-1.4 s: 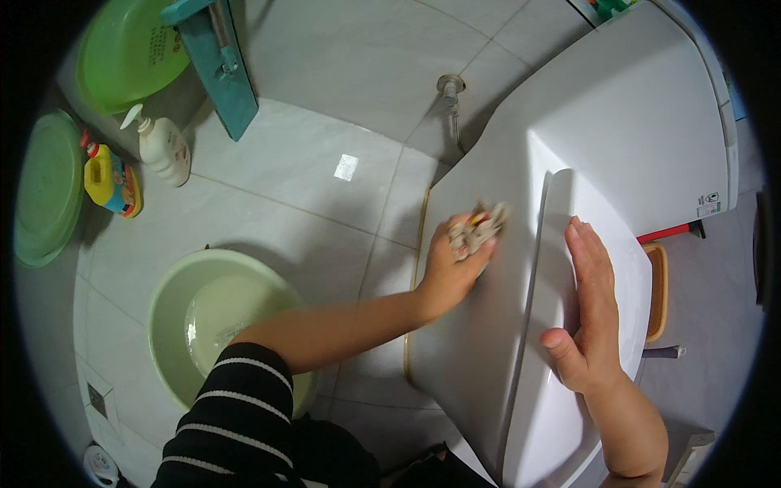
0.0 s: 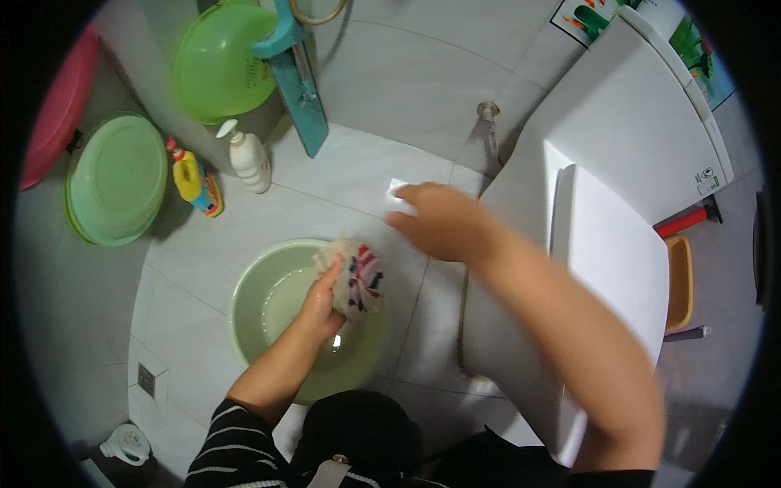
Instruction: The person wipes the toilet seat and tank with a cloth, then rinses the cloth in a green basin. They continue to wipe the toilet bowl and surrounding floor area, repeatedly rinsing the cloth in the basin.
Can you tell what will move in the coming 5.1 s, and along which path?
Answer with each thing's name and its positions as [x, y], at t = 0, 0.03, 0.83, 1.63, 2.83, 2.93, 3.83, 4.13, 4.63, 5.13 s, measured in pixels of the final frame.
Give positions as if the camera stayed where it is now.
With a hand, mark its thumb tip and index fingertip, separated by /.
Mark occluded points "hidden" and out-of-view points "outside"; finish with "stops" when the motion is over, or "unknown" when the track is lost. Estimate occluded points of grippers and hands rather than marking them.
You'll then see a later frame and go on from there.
colorful striped cloth: [353, 276] [342, 276] [332, 262] [363, 290] [355, 302] [347, 305] [354, 291] [355, 290] [359, 288] [364, 302]
pale green basin of water: [310, 321] [310, 321] [339, 308] [374, 290] stops
left hand: [337, 256]/[363, 257] [326, 258]/[353, 258] [331, 255]/[332, 249] [345, 274]/[342, 250] [347, 287]/[340, 274] [336, 278]/[336, 283] [338, 275]/[321, 277] [341, 280]/[333, 290] [343, 258]/[365, 270] [367, 273]/[371, 286]
right hand: [394, 219]/[403, 199] [376, 228]/[389, 203] [406, 308]/[412, 310] [378, 301]/[390, 271] [371, 317]/[378, 301] [356, 325]/[358, 308] [375, 315]/[379, 294] [372, 317]/[366, 298] [365, 287]/[380, 269] [369, 285]/[376, 288]

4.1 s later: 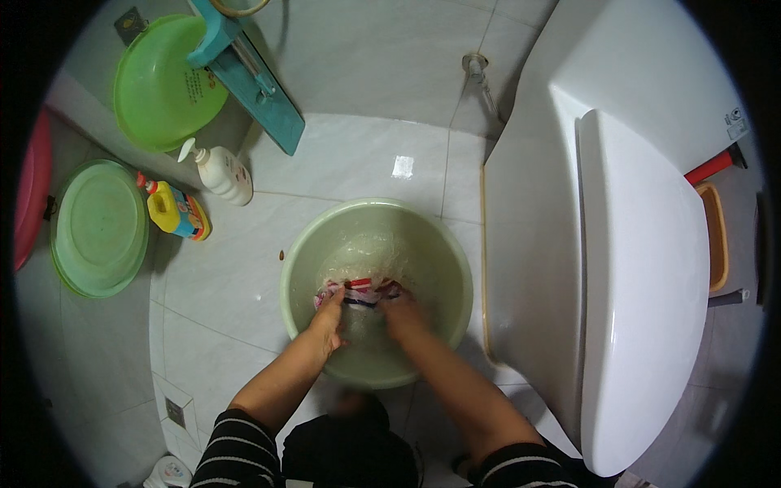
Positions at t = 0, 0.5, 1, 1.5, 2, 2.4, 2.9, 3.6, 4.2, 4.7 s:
colorful striped cloth: [359, 292] [356, 294] [365, 308] [359, 292] [366, 298] [375, 304] [380, 305] [385, 298] [356, 277] [319, 225]
left hand: [340, 284]/[336, 295] [331, 265]/[361, 271] [362, 275]/[371, 287] [352, 283]/[326, 279] [354, 287]/[365, 288] [362, 285]/[384, 284] [391, 338]/[394, 305] [399, 334]/[397, 318] [322, 253]/[330, 251] [270, 241]/[345, 232]
right hand: [383, 317]/[372, 298] [361, 293]/[376, 268] [366, 290]/[376, 290] [384, 325]/[380, 312] [378, 307]/[370, 282] [381, 281]/[379, 265] [363, 296]/[369, 282] [375, 291]/[385, 287] [385, 277]/[399, 267] [317, 277]/[317, 247]

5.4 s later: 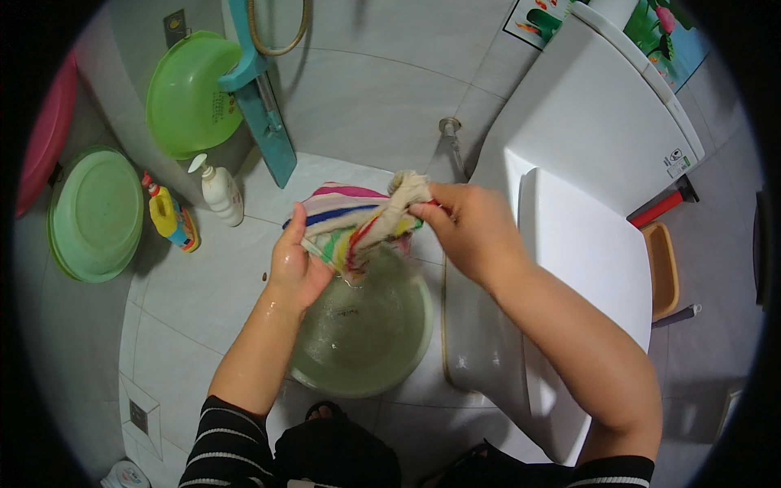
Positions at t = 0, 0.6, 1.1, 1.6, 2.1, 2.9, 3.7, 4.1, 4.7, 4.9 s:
colorful striped cloth: [358, 221] [378, 204] [438, 237] [447, 227] [518, 237] [516, 161] [511, 240] [468, 278] [462, 222] [459, 285]
left hand: [299, 203]/[341, 198] [314, 160]/[376, 154] [360, 191]/[384, 208] [416, 190]/[466, 197] [515, 237]/[510, 204] [514, 143]/[514, 142] [504, 215]/[512, 211] [466, 260]/[478, 267] [462, 202]/[467, 205] [457, 268]/[462, 276]
right hand: [423, 210]/[428, 208] [425, 248]/[442, 216] [457, 176]/[437, 189] [540, 245]/[546, 209] [536, 257]/[543, 218] [528, 257]/[536, 219] stops

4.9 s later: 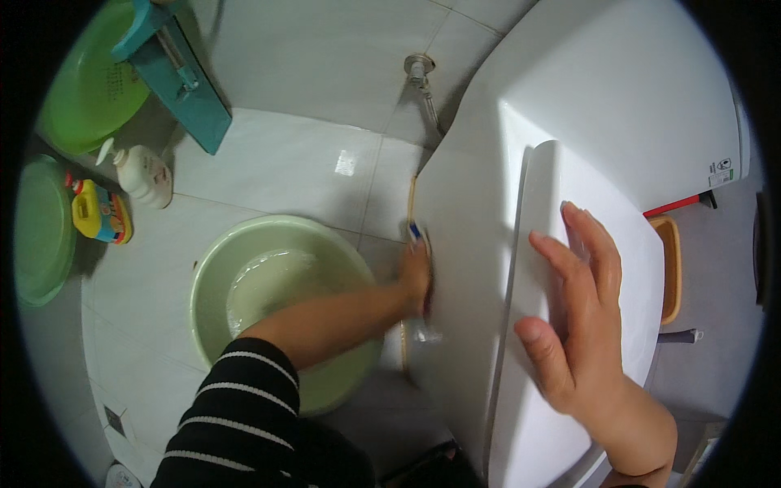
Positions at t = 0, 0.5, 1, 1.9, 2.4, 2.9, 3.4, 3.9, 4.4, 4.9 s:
colorful striped cloth: [422, 266] [477, 325] [462, 269] [490, 97] [435, 357] [434, 276] [465, 115] [436, 377] [438, 340] [457, 410]
left hand: [419, 246]/[426, 253] [473, 300]/[475, 273] [456, 253]/[467, 240] [483, 84]/[473, 58] [433, 316]/[436, 314] [429, 249]/[436, 251] [460, 108]/[459, 100] [433, 333]/[438, 333] [438, 329]/[440, 315] [457, 341]/[478, 376]
right hand: [516, 321]/[541, 240] [519, 304]/[548, 238] [523, 308]/[549, 235] [530, 330]/[539, 238] [511, 317]/[544, 239] [519, 309]/[546, 233] [507, 327]/[539, 238] [513, 313]/[545, 238] [519, 301]/[547, 234] [515, 301]/[547, 234]

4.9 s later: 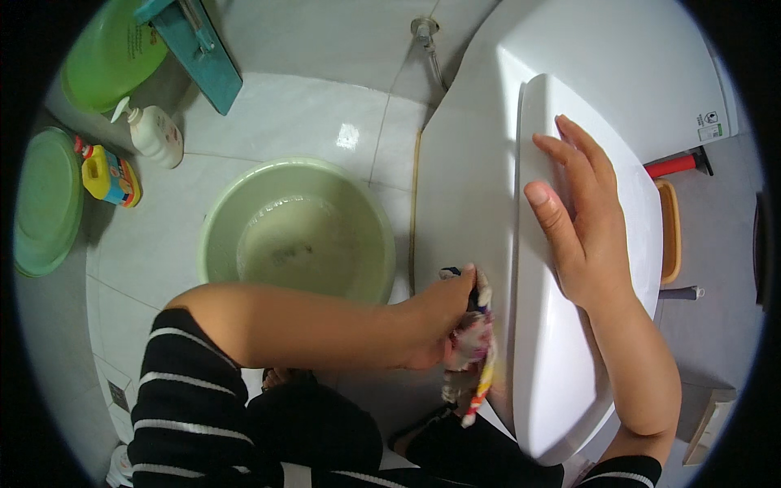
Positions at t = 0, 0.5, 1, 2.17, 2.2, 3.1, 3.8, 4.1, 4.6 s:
colorful striped cloth: [472, 342] [485, 208] [446, 222] [443, 96] [438, 108] [445, 166] [444, 155] outside [443, 126]
left hand: [471, 267]/[492, 307] [499, 234]/[489, 184] [446, 211]/[443, 207] [448, 98]/[448, 98] [445, 115]/[446, 115] [460, 169]/[460, 159] [450, 146]/[457, 142] outside [449, 125]/[451, 118]
right hand: [528, 190]/[549, 144] [538, 194]/[553, 148] [532, 197]/[548, 144] [540, 216]/[542, 146] [536, 215]/[544, 147] [535, 204]/[553, 148] [529, 213]/[548, 152] [523, 221]/[545, 155] [519, 209]/[541, 149]

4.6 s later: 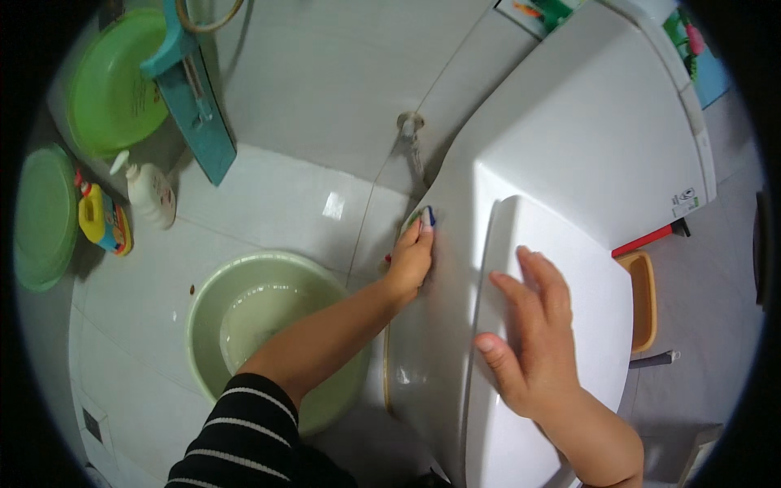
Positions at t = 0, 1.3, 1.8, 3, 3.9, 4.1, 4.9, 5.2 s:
colorful striped cloth: [421, 227] [417, 292] [367, 315] [560, 409] [596, 264] [397, 341] [633, 329] [593, 443]
left hand: [427, 227]/[429, 217] [426, 284]/[427, 278] [363, 291]/[370, 281] [496, 367]/[494, 353] [418, 421]/[427, 401] [240, 354]/[273, 321] [547, 426]/[550, 406] [552, 466]/[570, 447]
right hand: [473, 341]/[501, 281] [481, 330]/[506, 277] [484, 328]/[509, 277] [532, 444]/[545, 419] [571, 258]/[577, 249] [385, 354]/[394, 311] [628, 338]/[632, 313] [598, 452]/[593, 434]

